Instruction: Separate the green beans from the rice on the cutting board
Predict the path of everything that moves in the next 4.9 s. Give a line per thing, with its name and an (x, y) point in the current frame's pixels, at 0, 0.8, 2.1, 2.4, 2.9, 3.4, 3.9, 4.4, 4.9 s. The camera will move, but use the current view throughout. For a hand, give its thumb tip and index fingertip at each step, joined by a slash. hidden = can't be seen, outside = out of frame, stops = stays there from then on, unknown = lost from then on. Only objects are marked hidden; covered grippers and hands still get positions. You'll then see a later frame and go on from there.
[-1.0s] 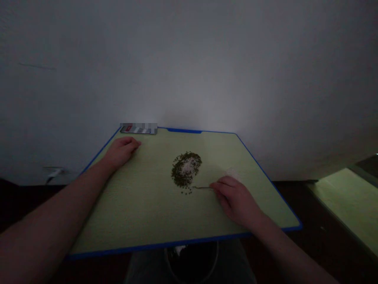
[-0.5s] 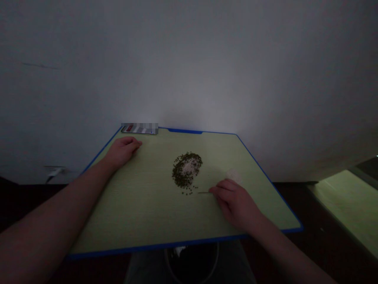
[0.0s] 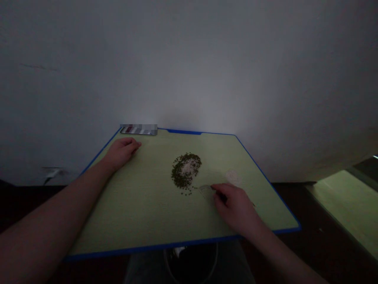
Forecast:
clear plastic protractor: (209, 192) (201, 189) (207, 179) (206, 188) (207, 212) (201, 241) (203, 209) (207, 196) (203, 193)
right hand: (216, 195)/(208, 189) (211, 194)/(199, 189) (219, 182)/(208, 180) (217, 194)/(205, 189) (222, 218)/(205, 211) (217, 251)/(203, 243) (215, 214)/(202, 207) (215, 198)/(208, 191) (211, 194)/(204, 188)

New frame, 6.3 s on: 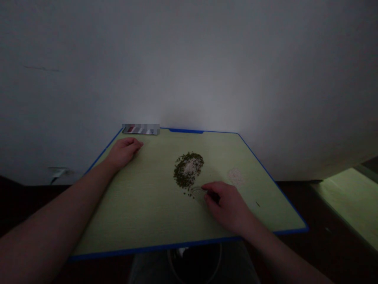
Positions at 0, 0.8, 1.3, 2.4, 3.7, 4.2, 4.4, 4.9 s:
clear plastic protractor: (200, 194) (205, 188) (229, 179) (226, 181) (236, 180) (206, 180) (205, 187) (200, 191)
left hand: (143, 144)/(137, 151) (143, 144)/(137, 151) (143, 144)/(137, 151) (143, 144)/(136, 151) (142, 144)/(136, 154) (142, 157)/(132, 166) (138, 155)/(130, 164) (134, 153)/(129, 162)
right hand: (209, 195)/(200, 189) (212, 190)/(206, 184) (235, 181)/(231, 178) (231, 179)/(226, 170) (242, 179)/(235, 173) (212, 183)/(205, 177) (211, 190)/(203, 184) (208, 191)/(200, 188)

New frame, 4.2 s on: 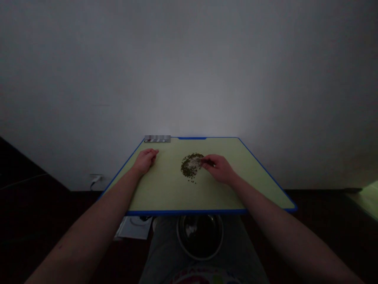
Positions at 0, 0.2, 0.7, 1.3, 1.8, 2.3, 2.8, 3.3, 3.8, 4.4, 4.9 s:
clear plastic protractor: (201, 164) (201, 169) (198, 173) (196, 173) (200, 173) (195, 173) (197, 181) (206, 188) (207, 197) (208, 199) (205, 192)
right hand: (205, 165)/(201, 162) (205, 171)/(200, 168) (204, 173)/(198, 172) (202, 175)/(197, 174) (202, 176)/(197, 169) (196, 175)/(190, 169) (201, 180)/(195, 174) (211, 187)/(205, 180) (212, 195)/(205, 189) (213, 199)/(206, 191) (209, 192)/(203, 186)

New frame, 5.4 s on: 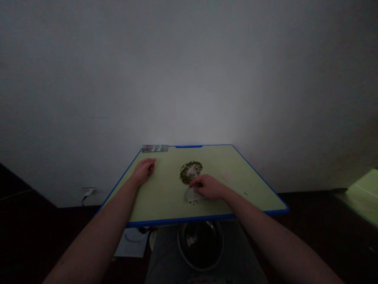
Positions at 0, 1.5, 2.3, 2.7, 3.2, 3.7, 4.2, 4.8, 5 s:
clear plastic protractor: (193, 194) (198, 208) (219, 183) (224, 178) (226, 176) (200, 158) (193, 165) (205, 161) (213, 167)
right hand: (196, 191)/(189, 188) (202, 204)/(195, 202) (221, 185)/(224, 183) (226, 179)/(229, 182) (224, 182)/(229, 184) (206, 162)/(205, 163) (196, 169)/(196, 166) (210, 166)/(207, 164) (218, 171)/(214, 166)

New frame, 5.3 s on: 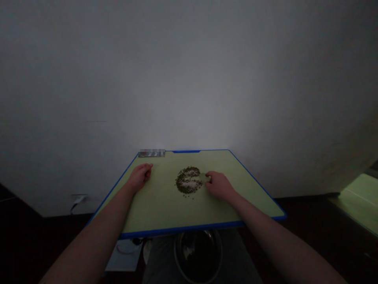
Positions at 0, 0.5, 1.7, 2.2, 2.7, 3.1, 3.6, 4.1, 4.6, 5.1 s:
clear plastic protractor: (204, 178) (196, 181) (213, 157) (199, 167) (209, 169) (213, 163) (220, 185) (220, 189) (219, 190) (215, 190)
right hand: (209, 182)/(206, 177) (199, 185)/(197, 179) (214, 159)/(215, 156) (201, 169)/(201, 165) (209, 170)/(209, 166) (219, 167)/(215, 164) (226, 189)/(222, 179) (226, 193)/(221, 184) (227, 195)/(220, 186) (222, 193)/(215, 185)

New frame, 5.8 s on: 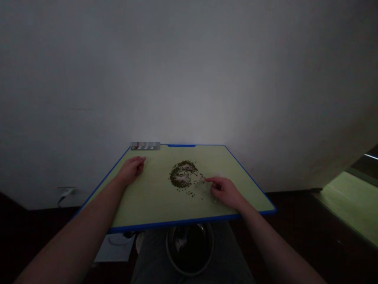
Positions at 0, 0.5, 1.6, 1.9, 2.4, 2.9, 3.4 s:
clear plastic protractor: (204, 188) (190, 192) (184, 197) (187, 207) (193, 210) (195, 186) (187, 183)
right hand: (213, 190)/(204, 181) (201, 192)/(190, 185) (194, 193)/(183, 189) (197, 203)/(184, 199) (203, 206)/(192, 200) (202, 186)/(195, 179) (193, 183)/(185, 178)

